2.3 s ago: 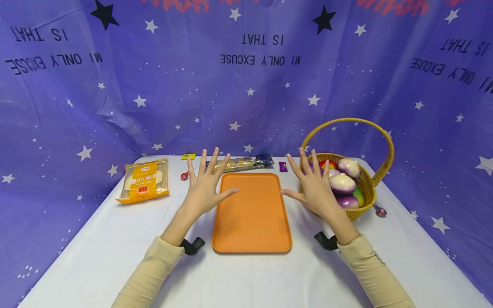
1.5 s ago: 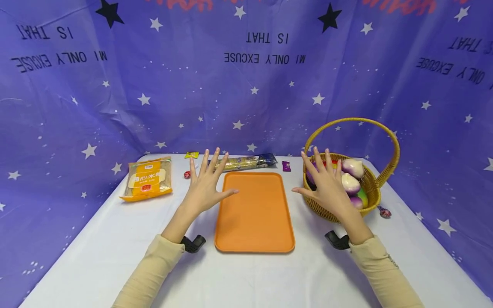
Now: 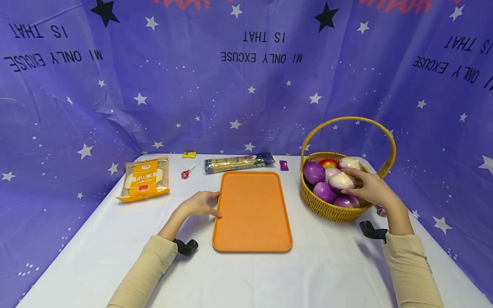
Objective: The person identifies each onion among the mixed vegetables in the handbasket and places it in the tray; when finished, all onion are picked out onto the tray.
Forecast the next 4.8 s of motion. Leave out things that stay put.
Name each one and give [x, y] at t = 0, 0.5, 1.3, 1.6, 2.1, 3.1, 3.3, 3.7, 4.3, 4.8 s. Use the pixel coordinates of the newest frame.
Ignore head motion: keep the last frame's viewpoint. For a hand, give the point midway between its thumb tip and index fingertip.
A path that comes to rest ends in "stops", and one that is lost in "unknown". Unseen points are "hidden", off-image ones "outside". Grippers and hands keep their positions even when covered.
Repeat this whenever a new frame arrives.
white onion with purple tinge: [341, 182] [337, 170] [275, 194] [257, 191] [239, 180] stops
right hand: [343, 181] [338, 170] [276, 194] [257, 190] [237, 180] [233, 177] [234, 177] [237, 176] [263, 180] [300, 178]

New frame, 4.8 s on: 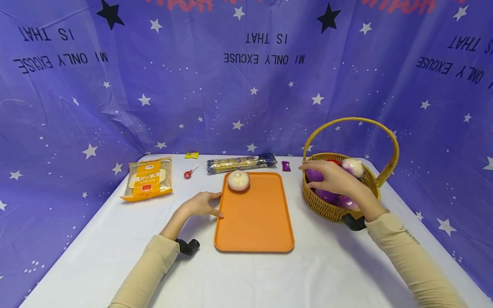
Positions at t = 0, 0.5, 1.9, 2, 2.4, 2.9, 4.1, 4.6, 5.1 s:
dark purple onion: [314, 175] [315, 172] [326, 163] [327, 163] [314, 178] [284, 190] [263, 177] stops
right hand: [302, 178] [315, 169] [323, 161] [324, 162] [312, 177] [280, 189] [262, 176] [264, 176] [269, 176]

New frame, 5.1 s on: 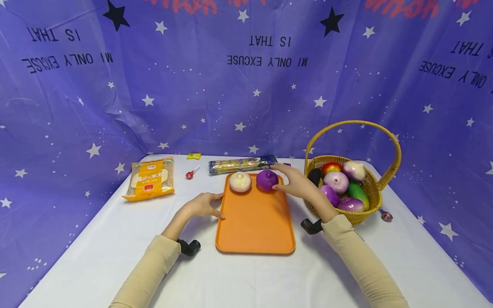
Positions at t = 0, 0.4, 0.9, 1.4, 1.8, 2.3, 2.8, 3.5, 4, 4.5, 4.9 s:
white onion with purple tinge: [354, 170] [354, 170] [354, 170] [351, 167] [351, 169] [352, 164] [339, 175] [281, 196] [250, 199] [243, 198] [241, 200]
right hand: [271, 178] [296, 177] [331, 168] [345, 165] [348, 168] [348, 164] [335, 176] [275, 199] [245, 200] [238, 200] [238, 200]

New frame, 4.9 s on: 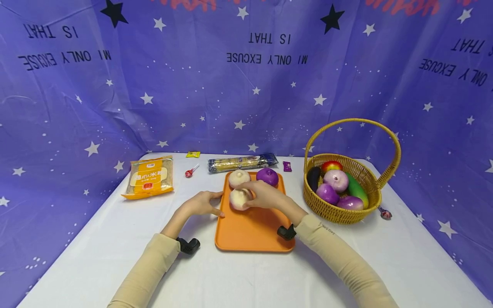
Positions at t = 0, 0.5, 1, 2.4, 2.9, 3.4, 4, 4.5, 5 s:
bright purple onion: [327, 193] [327, 193] [327, 193] [326, 192] [331, 185] [307, 190] [273, 196] [267, 191] [270, 193]
right hand: [238, 199] [249, 196] [279, 197] [321, 194] [327, 183] [306, 189] [269, 193] [263, 190] [268, 191]

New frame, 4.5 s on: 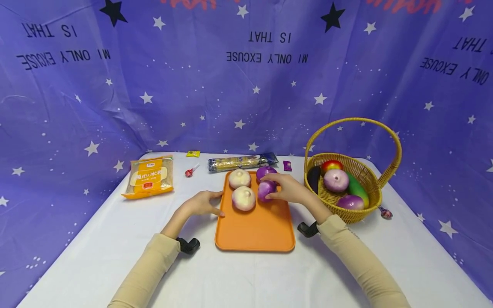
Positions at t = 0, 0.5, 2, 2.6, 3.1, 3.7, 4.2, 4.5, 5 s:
pale lilac onion: [336, 181] [336, 181] [336, 181] [336, 181] [334, 181] [333, 183] [332, 181] [332, 174] [320, 179]
right hand: [263, 190] [269, 191] [316, 172] [332, 173] [331, 179] [331, 183] [330, 182] [328, 176] [318, 180]

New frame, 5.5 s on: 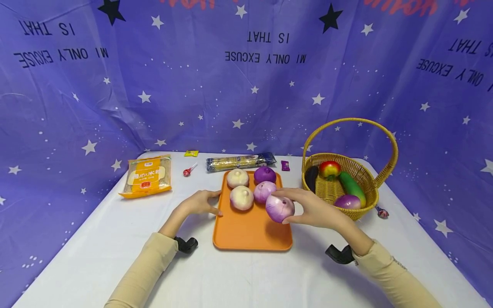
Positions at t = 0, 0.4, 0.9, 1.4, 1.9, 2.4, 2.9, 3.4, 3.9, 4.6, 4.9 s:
pale lilac onion: [280, 208] [254, 218] [243, 221] [248, 223] [245, 221] [241, 222] stops
purple onion: [347, 202] [347, 202] [347, 202] [347, 202] [347, 202] [347, 202] [347, 202] [347, 202] [348, 201] [346, 200] [347, 191]
right hand: [277, 210] [250, 220] [239, 223] [244, 221] [245, 220] [244, 220] [274, 209] [322, 192] [339, 196] [338, 198] [339, 189]

